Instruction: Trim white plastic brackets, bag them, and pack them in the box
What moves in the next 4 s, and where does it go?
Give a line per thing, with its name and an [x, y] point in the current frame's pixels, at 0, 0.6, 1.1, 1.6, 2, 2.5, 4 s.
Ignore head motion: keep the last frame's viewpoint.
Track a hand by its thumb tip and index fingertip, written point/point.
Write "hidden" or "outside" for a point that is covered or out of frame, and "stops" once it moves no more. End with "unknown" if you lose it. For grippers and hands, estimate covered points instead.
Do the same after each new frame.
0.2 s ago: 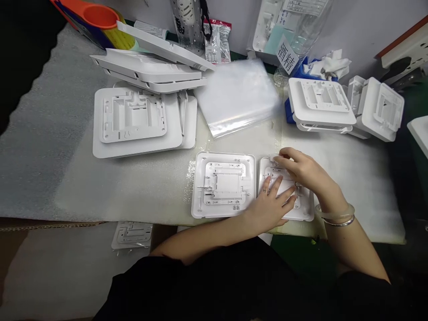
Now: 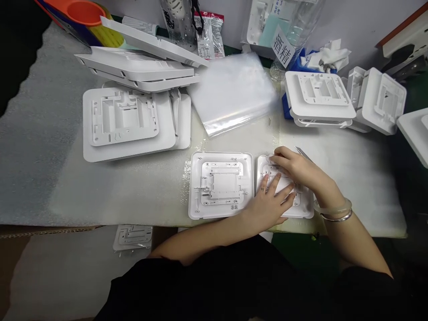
right hand: [283, 165]/[271, 165] [284, 167]/[279, 169] [268, 163]/[265, 164] [270, 164]/[265, 165] [267, 168]/[265, 174] [269, 168]/[266, 173] [271, 166]/[264, 171]

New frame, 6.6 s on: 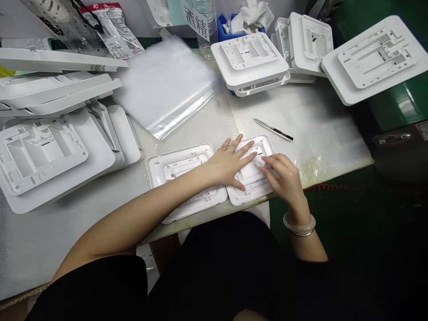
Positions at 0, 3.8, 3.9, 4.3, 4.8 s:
small white wipe: [259, 161] [197, 203] [199, 201] [207, 195] [218, 185]
right hand: [265, 168]/[260, 162] [203, 206]/[197, 205] [203, 205]/[201, 207] [205, 206]/[206, 213] [226, 190]/[216, 184]

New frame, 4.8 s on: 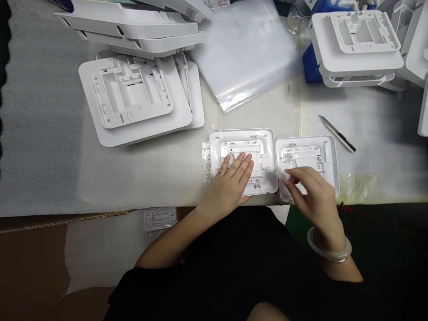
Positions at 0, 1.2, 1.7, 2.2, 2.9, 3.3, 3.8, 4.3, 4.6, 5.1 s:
small white wipe: [282, 175] [284, 170] hidden hidden hidden [223, 129] [231, 131] [241, 132] [249, 133] [258, 156]
left hand: [253, 193]/[255, 163] [256, 199]/[258, 173] [262, 199]/[263, 170] [262, 194]/[264, 170] [261, 194]/[263, 174] [263, 193]/[265, 169] [261, 194]/[261, 175] [263, 192]/[265, 169] [263, 205]/[265, 185] [247, 154]/[251, 136]
right hand: [288, 181]/[284, 173] [288, 178]/[287, 170] [249, 138]/[243, 138] [251, 133]/[250, 140] [222, 146]/[224, 151] [225, 131]/[223, 130] [217, 134]/[221, 142] [224, 147]/[225, 155] [254, 141]/[246, 134] [233, 189]/[228, 189]

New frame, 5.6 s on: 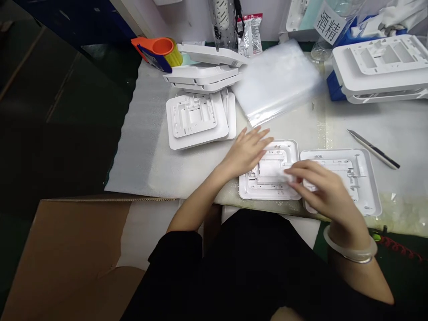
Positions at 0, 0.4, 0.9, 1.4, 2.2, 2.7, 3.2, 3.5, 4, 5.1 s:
small white wipe: [286, 177] [403, 175] hidden hidden [320, 158] [396, 194] hidden hidden hidden hidden
clear plastic bag: hidden hidden hidden hidden hidden hidden [282, 74] [289, 73] [288, 141] [314, 182]
left hand: [265, 152]/[273, 140] [238, 162]/[239, 164] [264, 187]/[265, 154] [264, 185]/[264, 149] [264, 186]/[265, 157] [274, 174]/[277, 156] [273, 108]/[274, 109] [273, 98]/[271, 105] [302, 166]/[298, 166] [274, 132]/[267, 137]
right hand: [293, 182]/[284, 175] [387, 178]/[413, 174] [279, 180]/[270, 177] [264, 178]/[262, 185] [321, 165]/[318, 159] [381, 184]/[388, 188] [386, 197]/[380, 190] [374, 191]/[365, 188] [325, 162]/[303, 151] [370, 169]/[353, 174]

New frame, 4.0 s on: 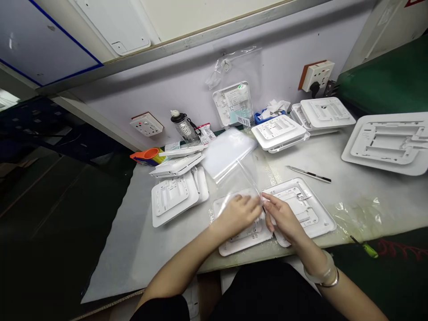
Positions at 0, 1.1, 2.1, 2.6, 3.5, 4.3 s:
white plastic bracket: [296, 210] [296, 210] [296, 210] [296, 210] [296, 210] [324, 199]
clear plastic bag: [239, 192] [274, 216] [268, 221] [278, 217] [251, 226] [249, 234]
left hand: [255, 207]/[254, 208] [233, 186]/[233, 190] [260, 222]/[258, 223] [264, 242]/[257, 225] [220, 216]/[206, 240] [245, 217]/[255, 226]
right hand: [262, 201]/[258, 193] [298, 193]/[296, 199] [287, 199]/[289, 200] [294, 203]/[297, 203] [289, 220]/[288, 225] [350, 200]/[352, 202]

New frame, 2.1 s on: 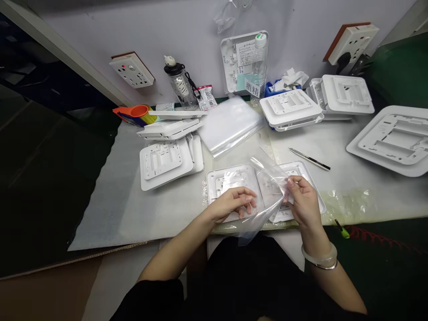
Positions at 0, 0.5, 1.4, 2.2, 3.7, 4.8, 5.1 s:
white plastic bracket: [290, 191] [290, 191] [290, 191] [319, 185] [256, 157] [231, 170] [230, 174]
clear plastic bag: [264, 198] [275, 196] [248, 201] [243, 208] [306, 161] [289, 180] [309, 161]
left hand: [257, 198]/[252, 199] [257, 217]/[251, 201] [216, 186]/[199, 208] [242, 192]/[250, 201] [371, 249]/outside [220, 160]/[215, 158] [192, 153]/[193, 160]
right hand: [288, 180]/[288, 181] [296, 184]/[297, 185] [286, 200]/[284, 205] [348, 189]/[346, 192] [271, 175]/[271, 155] outside/[405, 176] unknown

